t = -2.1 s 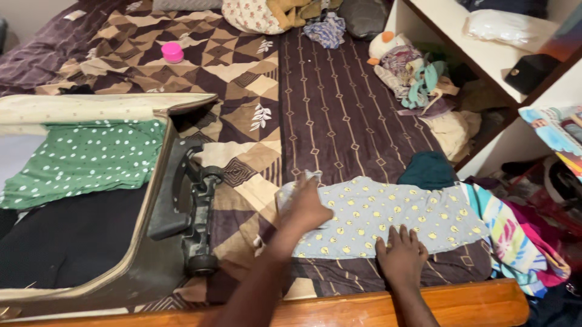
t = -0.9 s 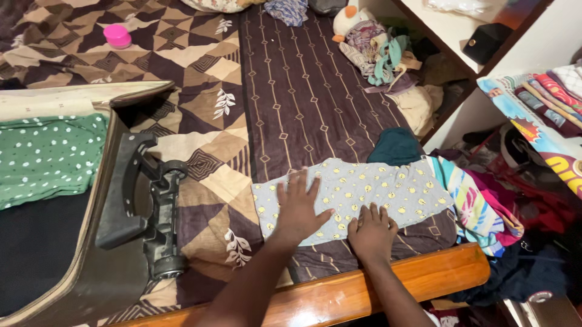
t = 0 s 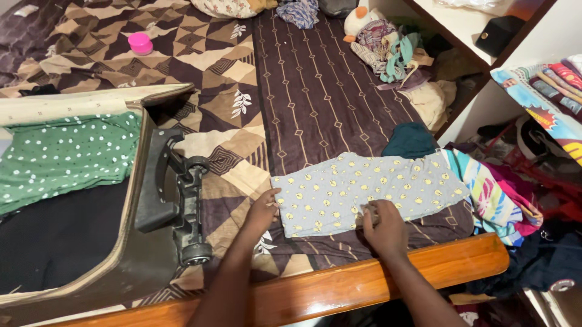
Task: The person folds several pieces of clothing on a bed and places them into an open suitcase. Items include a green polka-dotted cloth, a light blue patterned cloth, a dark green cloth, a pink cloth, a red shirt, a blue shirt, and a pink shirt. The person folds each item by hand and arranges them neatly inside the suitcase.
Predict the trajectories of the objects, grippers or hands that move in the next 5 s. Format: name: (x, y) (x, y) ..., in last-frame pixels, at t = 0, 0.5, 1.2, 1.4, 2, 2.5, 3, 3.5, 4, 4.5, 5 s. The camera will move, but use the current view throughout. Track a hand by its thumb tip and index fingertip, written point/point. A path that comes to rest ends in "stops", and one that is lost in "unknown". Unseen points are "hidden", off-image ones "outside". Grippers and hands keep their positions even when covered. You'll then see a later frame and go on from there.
light blue-grey pants with yellow print: (366, 192) (367, 193) (364, 196) (362, 199) (321, 210) (311, 220) (341, 220) (332, 214) (338, 205) stops
left hand: (277, 206)/(280, 192) (275, 204)/(280, 194) (287, 209)/(276, 193) (294, 213)/(287, 189) (239, 213)/(231, 179) (243, 207)/(230, 171) (324, 214)/(317, 173) (270, 218)/(273, 202) (263, 226)/(260, 213) (300, 240)/(294, 221) (321, 245)/(321, 228)
right hand: (367, 211)/(372, 204) (287, 242)/(293, 234) (283, 243)/(289, 241) (288, 238)/(294, 235) (299, 232)/(309, 222) (298, 235)/(307, 225) (321, 226)/(328, 203) (335, 205)/(328, 179) (382, 205)/(375, 178) (378, 181)/(386, 165) (321, 171)/(328, 159)

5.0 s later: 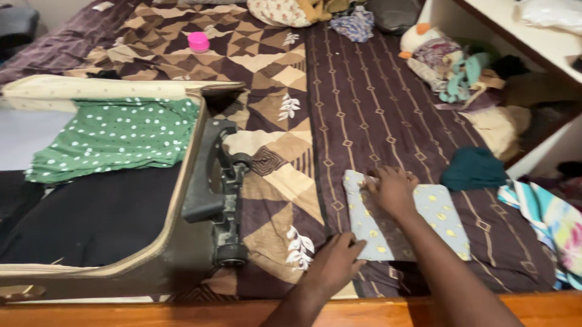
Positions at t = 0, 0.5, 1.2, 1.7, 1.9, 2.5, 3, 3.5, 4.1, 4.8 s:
light blue-grey pants with yellow print: (411, 220) (405, 215) (404, 222) (404, 222) (398, 221) (407, 214) (259, 136) (55, 187) outside outside
left hand: (365, 264)/(365, 245) (367, 272)/(367, 268) (359, 262)/(347, 230) (360, 268)/(354, 241) (358, 264)/(352, 242) (350, 267)/(346, 253) (114, 212)/(104, 201) outside outside outside
right hand: (367, 183)/(376, 172) (338, 173)/(347, 167) (364, 212)/(388, 188) (403, 211)/(433, 195) (426, 204)/(447, 212) (444, 196)/(452, 157) (317, 93)/(303, 83) (143, 160)/(137, 156) outside (49, 201)/(48, 183)

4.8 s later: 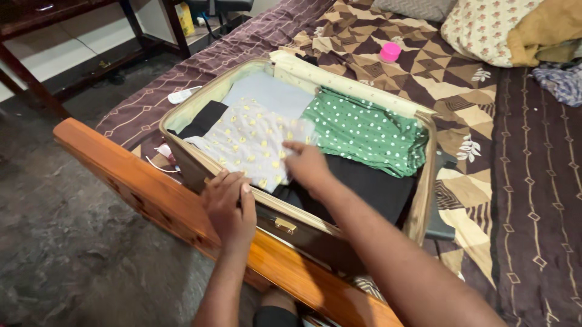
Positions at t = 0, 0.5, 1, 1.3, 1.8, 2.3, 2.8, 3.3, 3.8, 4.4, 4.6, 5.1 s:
left hand: (246, 184)/(248, 180) (257, 163)/(223, 138) (220, 153)/(205, 153) (277, 165)/(265, 135) (268, 137)/(248, 118) (265, 128)/(238, 122) (262, 121)/(233, 116) (268, 169)/(276, 148) (267, 178)/(238, 156) (271, 143)/(237, 114) (276, 144)/(242, 110) (336, 175)/(324, 156)
right hand: (286, 161)/(285, 146) (356, 219)/(352, 206) (372, 229)/(366, 221) (370, 230)/(367, 223) (371, 230)/(369, 224) (372, 229)/(370, 223) (373, 229)/(372, 224) (374, 228)/(372, 225) (374, 231)/(374, 229) (379, 230)/(379, 228) (378, 230)/(379, 229) (365, 235)/(361, 229)

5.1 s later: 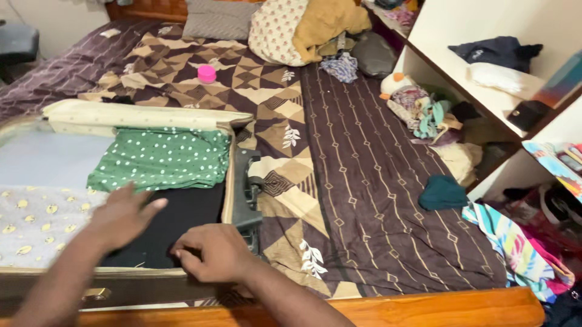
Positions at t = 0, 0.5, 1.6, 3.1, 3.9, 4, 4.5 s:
dark teal underwear: (442, 193) (442, 193) (442, 193) (405, 222) (373, 258) (371, 262) (368, 253)
left hand: (166, 205)/(152, 191) (277, 236)/(250, 197) (372, 292)/(334, 246) (371, 285)/(333, 241) (346, 231)/(353, 216) (341, 233)/(349, 216) (329, 254)/(351, 228)
right hand: (187, 254)/(185, 250) (382, 280)/(396, 255) (437, 264)/(444, 266) (417, 209)/(404, 190) (460, 233)/(460, 228) (461, 227)/(455, 222) (397, 213)/(401, 208)

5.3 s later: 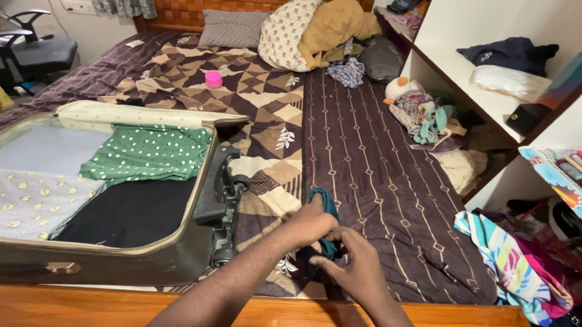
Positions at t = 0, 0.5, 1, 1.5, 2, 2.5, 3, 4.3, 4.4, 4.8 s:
dark teal underwear: (326, 223) (286, 212) (310, 244) (314, 245) (312, 245) (284, 248) (355, 263) hidden hidden hidden
magenta shorts: (538, 260) (538, 260) (538, 260) (538, 260) (538, 260) (538, 260) (538, 260) (564, 231) (553, 218) (311, 223)
bright pink underwear with white stripes: (561, 298) (561, 298) (561, 298) (561, 298) (561, 298) (561, 298) (561, 298) (552, 273) (536, 258) (362, 262)
left hand: (331, 229)/(316, 202) (284, 168)/(276, 159) (312, 287)/(299, 251) (287, 251)/(275, 226) (276, 245)/(266, 229) (274, 236)/(276, 236) (331, 237)/(342, 251) (326, 266)/(320, 243) (326, 266)/(319, 242) (304, 237)/(299, 228)
right hand: (318, 257)/(331, 237) (320, 191)/(321, 188) (348, 246)/(354, 250) (344, 237)/(348, 238) (346, 243)/(345, 238) (281, 277)/(292, 246) (360, 254)/(358, 244) (564, 248)/(567, 261) (549, 241)/(560, 247) (314, 278)/(309, 258)

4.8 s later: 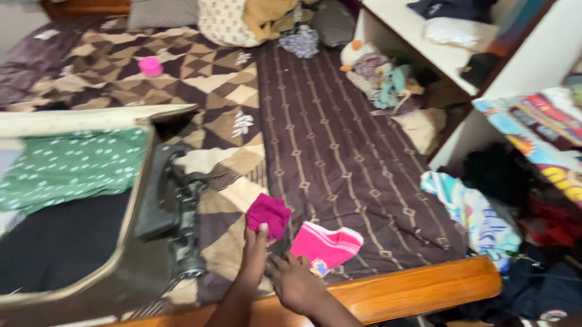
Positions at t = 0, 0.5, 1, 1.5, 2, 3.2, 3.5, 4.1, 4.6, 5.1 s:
magenta shorts: (268, 214) (242, 213) (247, 211) (257, 216) (252, 228) (254, 244) (261, 262) (261, 247) (263, 245) (238, 244)
bright pink underwear with white stripes: (326, 247) (325, 251) (352, 193) (334, 214) stops
left hand: (266, 229)/(261, 220) (258, 235)/(236, 215) (250, 234)/(243, 219) (237, 227)/(238, 223) (230, 230)/(236, 221) (240, 257)/(219, 236) (243, 288)/(227, 246) (250, 278)/(231, 230) (251, 277)/(240, 240) (251, 265)/(249, 241)
right hand: (279, 273)/(272, 252) (287, 258)/(310, 235) (353, 213)/(353, 196) (273, 234)/(290, 210) (266, 243)/(270, 225) (289, 238)/(295, 229) (304, 263)/(305, 228) (298, 239)/(301, 195) (300, 251)/(318, 227) (253, 273)/(251, 260)

